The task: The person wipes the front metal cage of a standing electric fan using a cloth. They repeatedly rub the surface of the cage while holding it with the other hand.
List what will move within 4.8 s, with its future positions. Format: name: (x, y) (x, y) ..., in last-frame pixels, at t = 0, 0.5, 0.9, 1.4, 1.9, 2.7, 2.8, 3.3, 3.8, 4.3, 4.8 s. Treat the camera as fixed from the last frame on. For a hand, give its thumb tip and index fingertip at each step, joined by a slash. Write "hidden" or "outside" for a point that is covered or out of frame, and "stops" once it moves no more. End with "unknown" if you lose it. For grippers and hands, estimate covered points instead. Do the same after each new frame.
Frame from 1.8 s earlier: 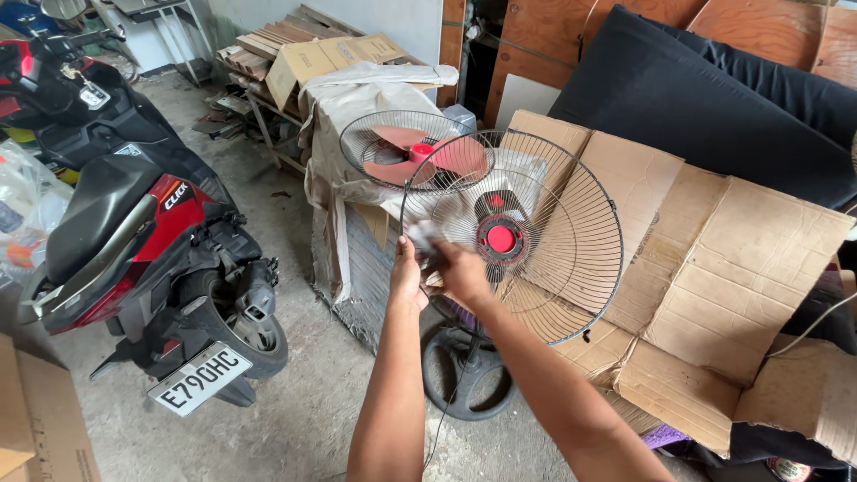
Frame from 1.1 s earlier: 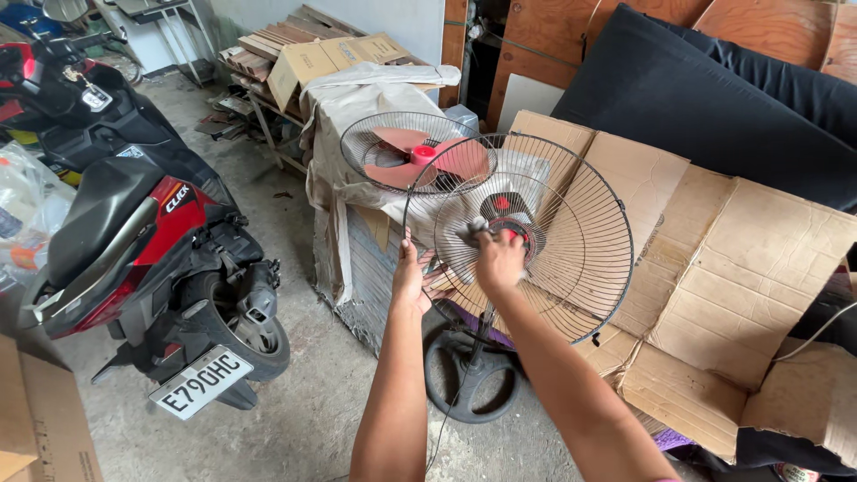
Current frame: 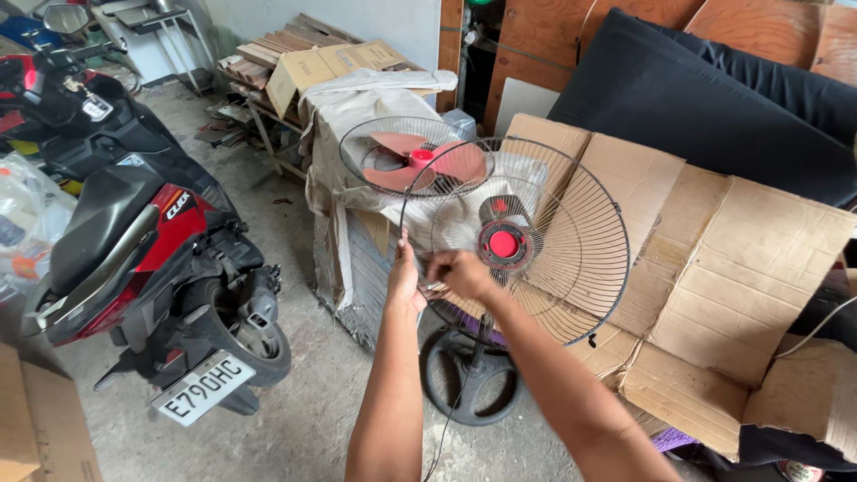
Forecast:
small grey cloth: (435, 273) (477, 244) (439, 290) (486, 244) (481, 244) (449, 249) (470, 242) (468, 252) (496, 242) (498, 231) (488, 222)
left hand: (400, 238)/(404, 230) (400, 238)/(404, 233) (396, 234)/(403, 226) (397, 237)/(400, 230) (395, 237)/(398, 236) (394, 241)/(400, 237) (394, 240)/(397, 235) (399, 239)/(400, 234) (400, 245)/(395, 247) (399, 255)/(409, 265) (412, 266)/(412, 252)
right hand: (438, 277)/(429, 277) (466, 272)/(469, 271) (446, 286)/(428, 292) (470, 263)/(468, 261) (467, 261)/(458, 255) (448, 249)/(451, 249) (463, 259)/(457, 240) (476, 278)/(467, 246) (502, 258)/(491, 240) (493, 247)/(494, 234) (487, 248)/(483, 222)

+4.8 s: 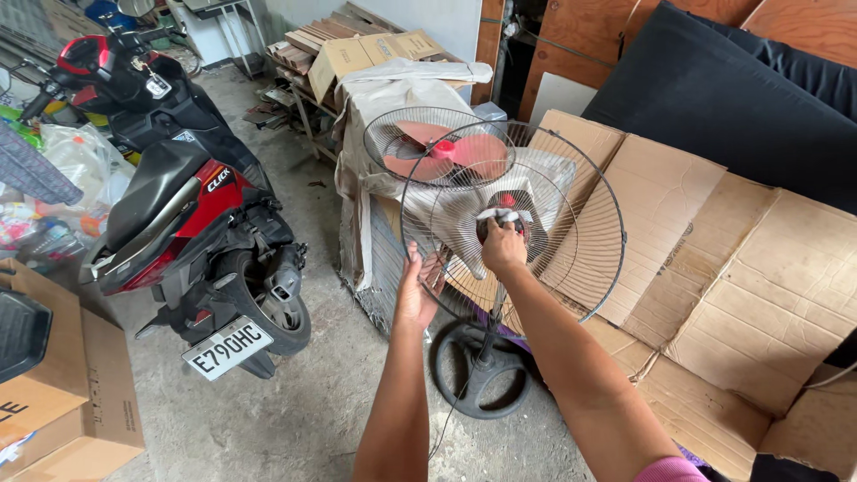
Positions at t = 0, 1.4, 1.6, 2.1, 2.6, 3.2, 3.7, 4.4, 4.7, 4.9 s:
small grey cloth: (497, 218) (433, 244) (464, 227) (429, 241) (454, 252) (450, 269) (430, 242) (439, 207) (470, 221) (427, 240)
left hand: (412, 254)/(416, 241) (396, 250)/(436, 251) (392, 254)/(441, 250) (391, 262)/(442, 261) (399, 251)/(441, 251) (401, 250)/(440, 250) (403, 246)/(435, 247) (397, 231)/(424, 238) (390, 230)/(414, 226) (388, 228)/(415, 228)
right hand: (493, 243)/(492, 218) (436, 247)/(429, 234) (450, 254)/(445, 247) (443, 252)/(427, 241) (456, 264)/(447, 245) (460, 266)/(454, 250) (453, 259)/(435, 231) (458, 226)/(442, 217) (466, 233)/(458, 222) (448, 248)/(431, 235)

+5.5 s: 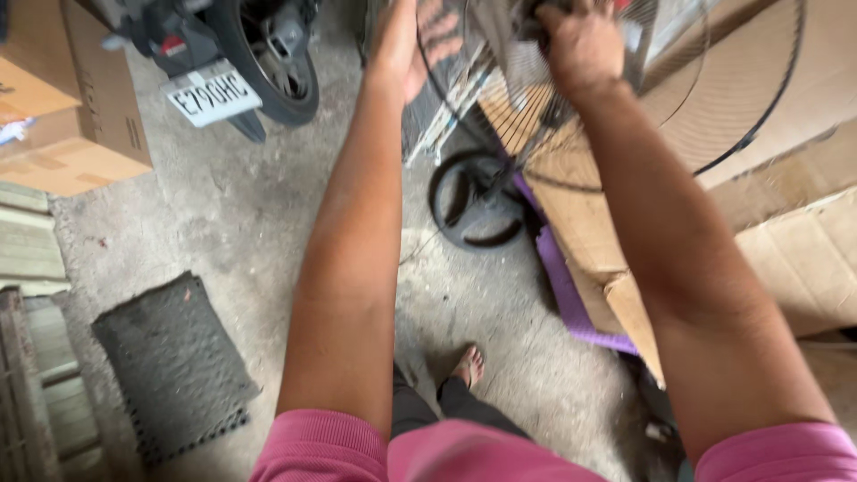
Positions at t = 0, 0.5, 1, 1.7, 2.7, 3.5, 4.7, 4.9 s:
black wire fan cage with red center cap: (609, 20) (572, 23) (566, 21) (559, 7) outside outside stops
small grey cloth: (538, 20) (425, 24) (448, 8) outside outside outside outside outside
right hand: (558, 41)/(535, 23) (454, 41)/(428, 14) (470, 16)/outside (452, 5)/outside (453, 17)/(438, 8) outside outside outside

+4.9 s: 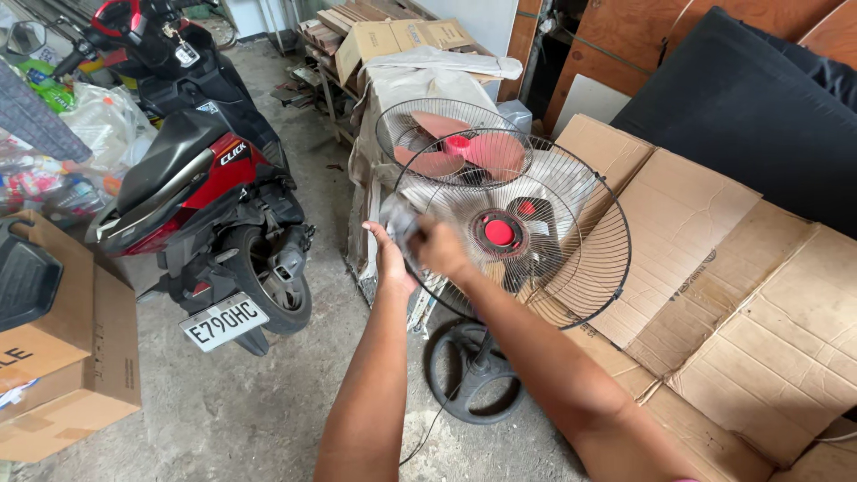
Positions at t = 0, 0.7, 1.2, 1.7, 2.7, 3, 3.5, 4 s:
small grey cloth: (407, 230) (425, 240) (407, 250) (415, 250) (417, 255) (467, 227) (465, 226) (446, 252)
left hand: (361, 223)/(401, 212) (366, 225)/(395, 211) (363, 216)/(394, 203) (396, 217)/(411, 222) (400, 219)/(424, 230) (401, 220)/(430, 232) (414, 230)/(425, 228) (412, 232)/(422, 228)
right hand: (426, 232)/(430, 220) (437, 243)/(422, 234) (420, 260)/(409, 251) (427, 255)/(415, 245) (435, 269)/(423, 247) (465, 241)/(454, 234) (477, 244)/(461, 228) (460, 255)/(445, 250)

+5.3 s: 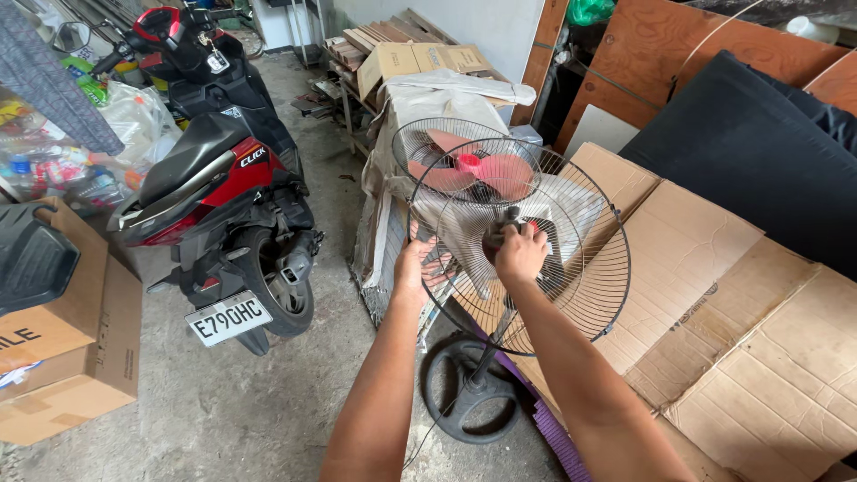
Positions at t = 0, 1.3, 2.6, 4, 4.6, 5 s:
small grey cloth: (499, 232) (428, 243) (467, 243) (428, 265) (434, 295) (448, 306)
left hand: (426, 246)/(415, 225) (420, 246)/(416, 228) (425, 249)/(415, 227) (417, 239)/(429, 239) (405, 230)/(415, 229) (399, 231)/(411, 230)
right hand: (504, 249)/(503, 231) (449, 263)/(442, 248) (487, 261)/(485, 247) (449, 274)/(433, 258) (438, 304)/(429, 295) (439, 302)/(423, 291)

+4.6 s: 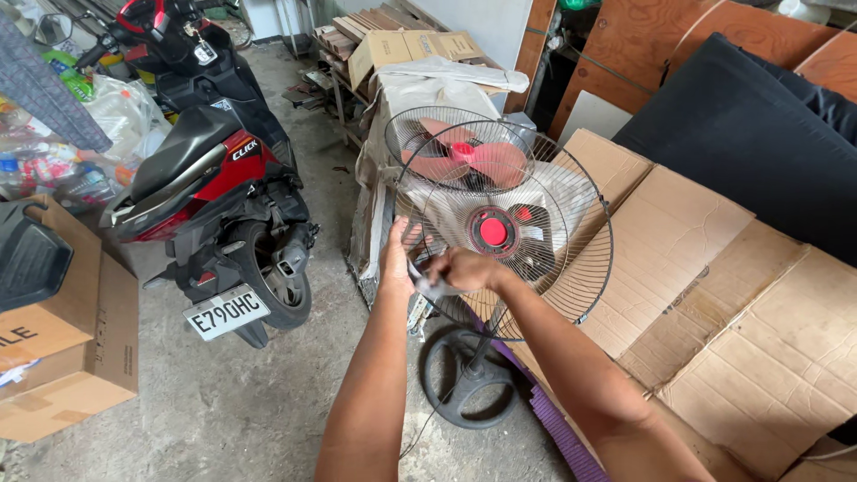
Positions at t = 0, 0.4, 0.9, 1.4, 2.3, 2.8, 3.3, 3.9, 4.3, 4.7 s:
small grey cloth: (431, 283) (444, 293) (415, 241) (404, 233) (423, 229) (419, 243) (445, 231) (438, 218) (418, 236) (418, 249)
left hand: (401, 219)/(410, 218) (394, 220)/(407, 219) (374, 229)/(406, 217) (365, 233)/(402, 217) (403, 232)/(421, 222) (402, 227)/(425, 234) (395, 265)/(419, 241) (386, 240)/(400, 219) (381, 249)/(406, 226) (384, 243)/(411, 226)
right hand: (435, 292)/(426, 283) (436, 289)/(420, 279) (415, 246)/(414, 226) (410, 244)/(403, 227) (426, 241)/(425, 224) (444, 252)/(438, 226) (454, 241)/(458, 220) (445, 237)/(444, 219) (428, 249)/(425, 231) (427, 262)/(417, 250)

